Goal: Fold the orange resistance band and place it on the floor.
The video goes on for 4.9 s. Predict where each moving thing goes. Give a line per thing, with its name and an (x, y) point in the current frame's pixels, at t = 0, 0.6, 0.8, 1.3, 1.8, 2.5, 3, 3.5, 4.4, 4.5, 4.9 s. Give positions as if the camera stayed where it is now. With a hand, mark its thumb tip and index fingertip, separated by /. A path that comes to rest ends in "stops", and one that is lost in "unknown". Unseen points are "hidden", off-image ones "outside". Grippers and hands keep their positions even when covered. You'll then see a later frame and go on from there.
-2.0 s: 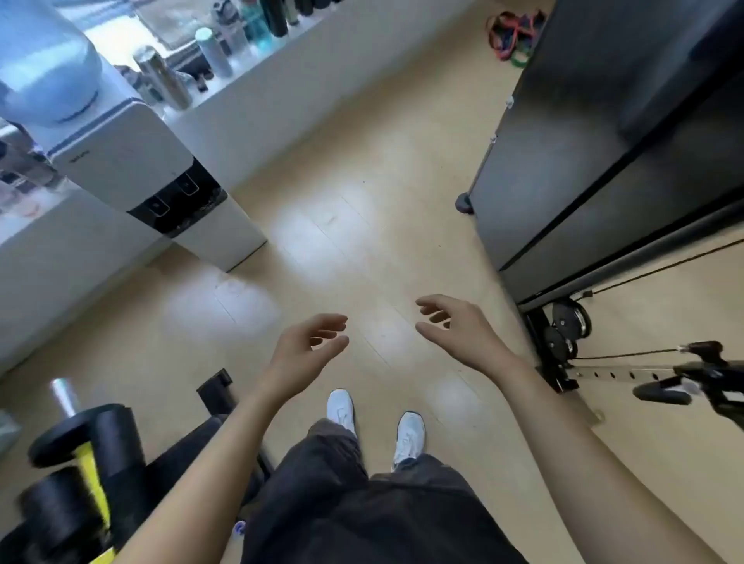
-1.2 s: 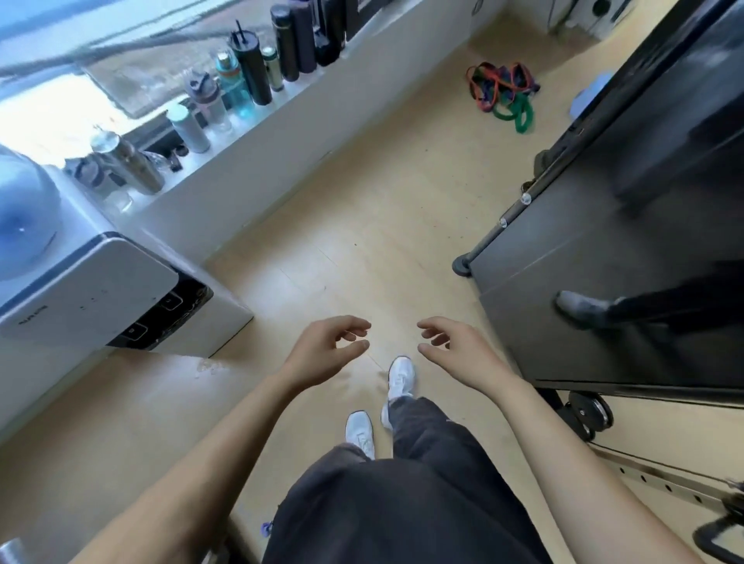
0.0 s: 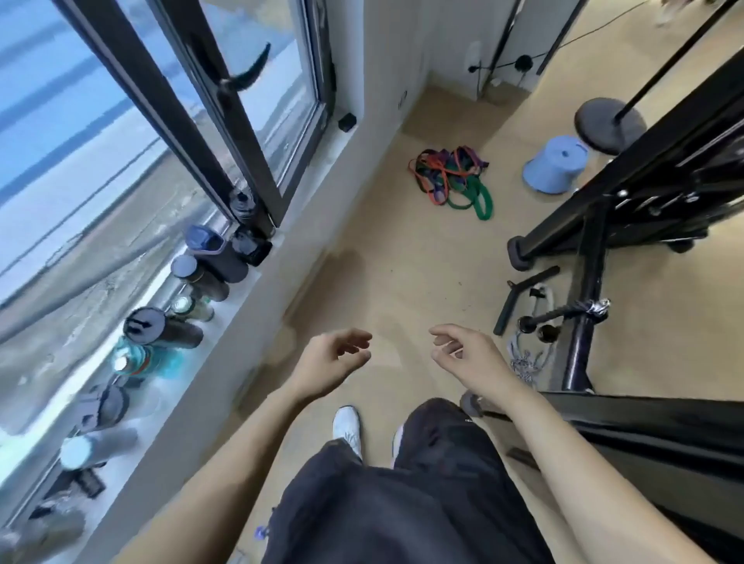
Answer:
orange resistance band: (439, 172) (439, 172) (439, 172) (439, 172) (439, 172) (439, 172) (439, 172) (439, 172) (459, 148) (464, 143) (475, 105)
left hand: (366, 355)/(370, 342) (475, 153)/(477, 150) (490, 113)/(495, 110) (532, 25)/(531, 29) (529, 4)/(527, 4) (519, 7)/(514, 3) (515, 47)/(508, 53) (483, 152)/(473, 158) (476, 139)/(475, 139) (480, 130)/(479, 128) (496, 78)/(493, 78)
right hand: (434, 355)/(428, 336) (517, 178)/(513, 168) (536, 135)/(534, 127) (579, 45)/(577, 40) (581, 5)/(575, 3) outside (528, 34)/(522, 40) (478, 143)/(466, 145) (472, 122)/(473, 121) (477, 112)/(477, 110) (494, 53)/(492, 53)

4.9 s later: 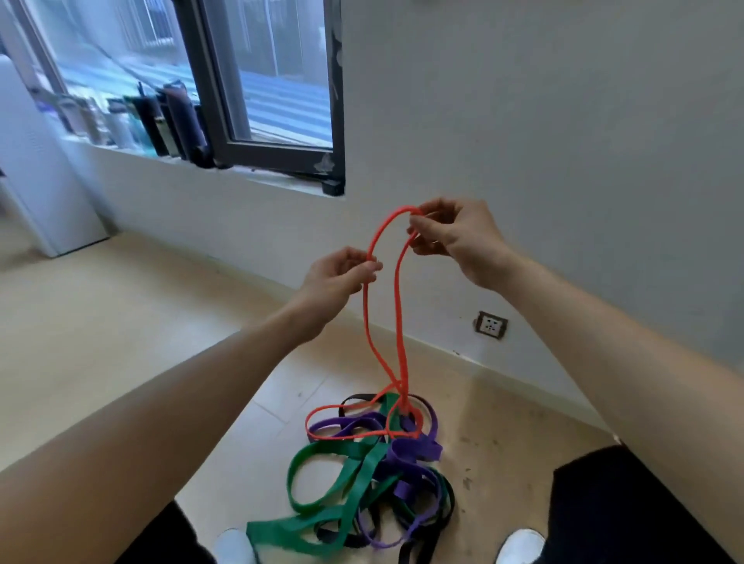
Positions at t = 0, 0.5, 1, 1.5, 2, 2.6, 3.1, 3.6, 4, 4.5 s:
orange resistance band: (399, 340) (390, 314) (372, 323) (361, 343) (344, 324) (352, 301) (363, 315) (379, 294) (383, 258) (380, 299)
left hand: (372, 265)/(376, 264) (399, 269)/(402, 272) (398, 253)/(404, 247) (399, 298)/(399, 300) (359, 295)/(365, 295) (379, 237)/(386, 235) (384, 293)/(389, 288) (372, 311)/(374, 307) (366, 266)/(374, 258) (398, 247)/(407, 236)
right hand: (413, 222)/(413, 220) (442, 215)/(438, 204) (439, 287)/(435, 267) (421, 274)/(421, 285) (484, 247)/(478, 258) (420, 310)/(413, 292) (408, 274)/(408, 276) (458, 256)/(454, 255) (480, 288)/(477, 283) (419, 281)/(412, 272)

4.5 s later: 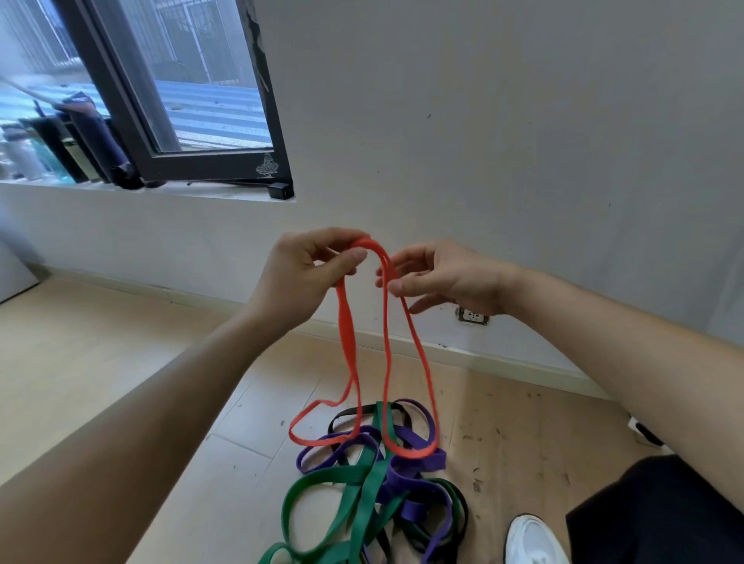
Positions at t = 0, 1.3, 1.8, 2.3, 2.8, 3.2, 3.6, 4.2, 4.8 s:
orange resistance band: (349, 314) (386, 226) (364, 344) (374, 341) (386, 356) (382, 346) (405, 337) (400, 309) (354, 321)
left hand: (358, 250)/(367, 235) (327, 243)/(338, 236) (366, 259)/(374, 249) (353, 303)/(359, 294) (359, 286)/(364, 277) (392, 304)/(391, 284) (427, 311)/(428, 309) (408, 312)/(417, 304) (373, 277)/(381, 274)
right hand: (390, 286)/(381, 276) (440, 239)/(433, 241) (375, 277)/(368, 271) (388, 248)/(379, 250) (391, 270)/(384, 258) (388, 238)/(381, 228) (427, 210)/(416, 202) (476, 183)/(469, 172) (444, 324)/(432, 310)

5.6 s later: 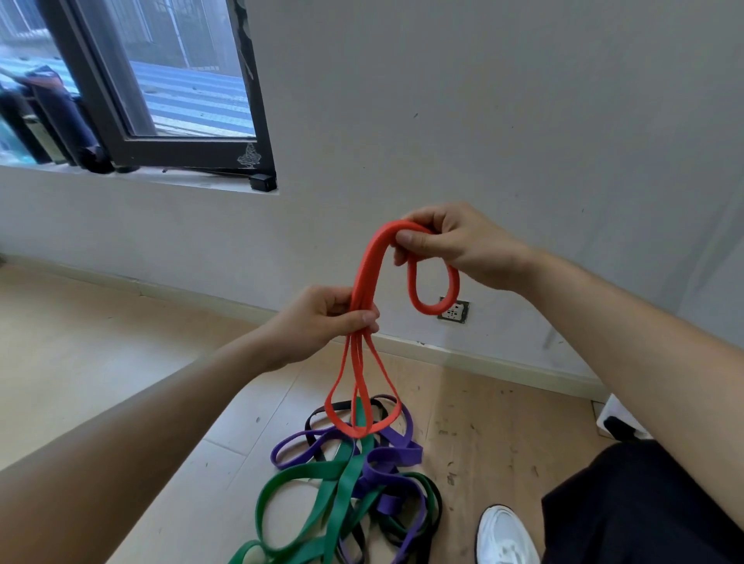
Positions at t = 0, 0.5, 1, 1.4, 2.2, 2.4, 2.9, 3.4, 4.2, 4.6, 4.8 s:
orange resistance band: (364, 302) (362, 274) (362, 316) (355, 318) (372, 341) (366, 336) (363, 355) (367, 346) (387, 296) (365, 330) (358, 334)
left hand: (368, 316)/(376, 314) (354, 290)/(365, 287) (357, 275)/(367, 278) (354, 304)/(359, 293) (364, 317)/(367, 305) (364, 302)/(363, 292) (372, 330)/(366, 318) (390, 335)/(384, 303) (400, 320)/(397, 295) (388, 326)/(389, 306) (388, 311)/(387, 298)
right hand: (399, 235)/(387, 241) (461, 232)/(451, 242) (387, 299)/(380, 295) (365, 287)/(366, 286) (367, 292)/(367, 289) (380, 304)/(379, 297) (379, 306)/(380, 303) (380, 285)/(374, 279) (457, 240)/(449, 232) (416, 319)/(401, 268) (384, 349)/(382, 287)

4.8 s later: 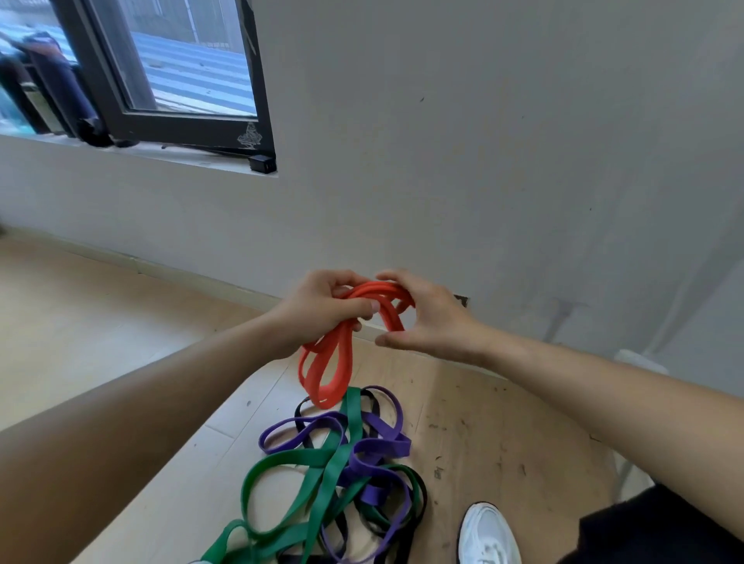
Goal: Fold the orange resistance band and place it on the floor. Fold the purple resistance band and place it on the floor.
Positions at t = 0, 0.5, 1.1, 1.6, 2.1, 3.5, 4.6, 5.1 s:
orange resistance band: (345, 326) (366, 357) (413, 364) (416, 367) stops
purple resistance band: (372, 456) (372, 456) (372, 456) (372, 456) (372, 456) (305, 396) (329, 338) (308, 298)
left hand: (378, 303)/(379, 290) (368, 374)/(373, 357) (396, 372)/(399, 361) (401, 368)/(396, 344) (350, 400)/(350, 397) (335, 336)/(338, 308) (343, 290)/(341, 284) (304, 188)/(311, 181)
right hand: (372, 342)/(374, 278) (409, 357)/(397, 340) (432, 378)/(425, 362) (433, 383)/(438, 364) (406, 415)/(410, 405) (321, 250)/(326, 253) (446, 161)/(451, 178) (413, 278)/(404, 267)

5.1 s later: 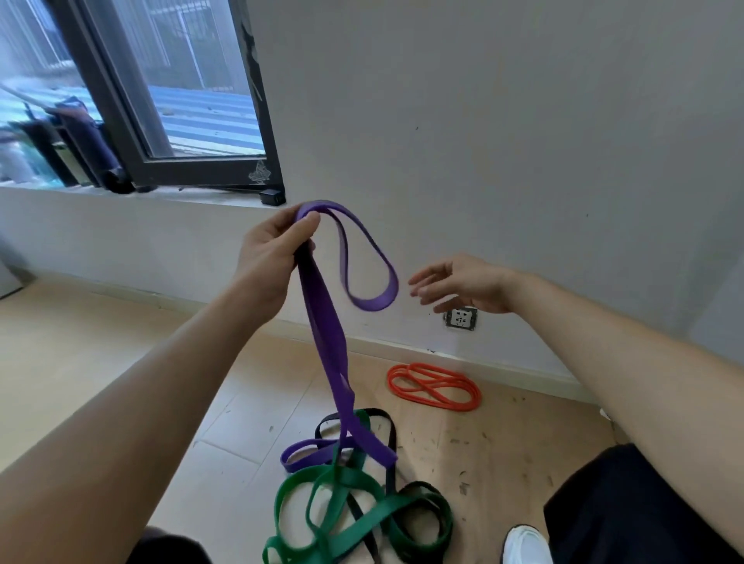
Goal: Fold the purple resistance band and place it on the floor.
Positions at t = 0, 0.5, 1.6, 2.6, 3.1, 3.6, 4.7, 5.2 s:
purple resistance band: (324, 320) (332, 342) (345, 293) (349, 283) (373, 338) (380, 338) (378, 360) (373, 367)
left hand: (315, 221)/(322, 214) (355, 282)/(355, 259) (352, 231)/(361, 221) (361, 300)/(356, 289) (380, 246)/(388, 241) (377, 312)/(380, 300) (381, 307)/(377, 298) (368, 272)/(371, 273)
right hand: (421, 295)/(411, 285) (367, 255)/(363, 254) (421, 279)/(414, 267) (438, 212)/(435, 211) (393, 274)/(387, 261) (390, 241)/(387, 241) (381, 279)/(380, 272) (383, 298)/(380, 290)

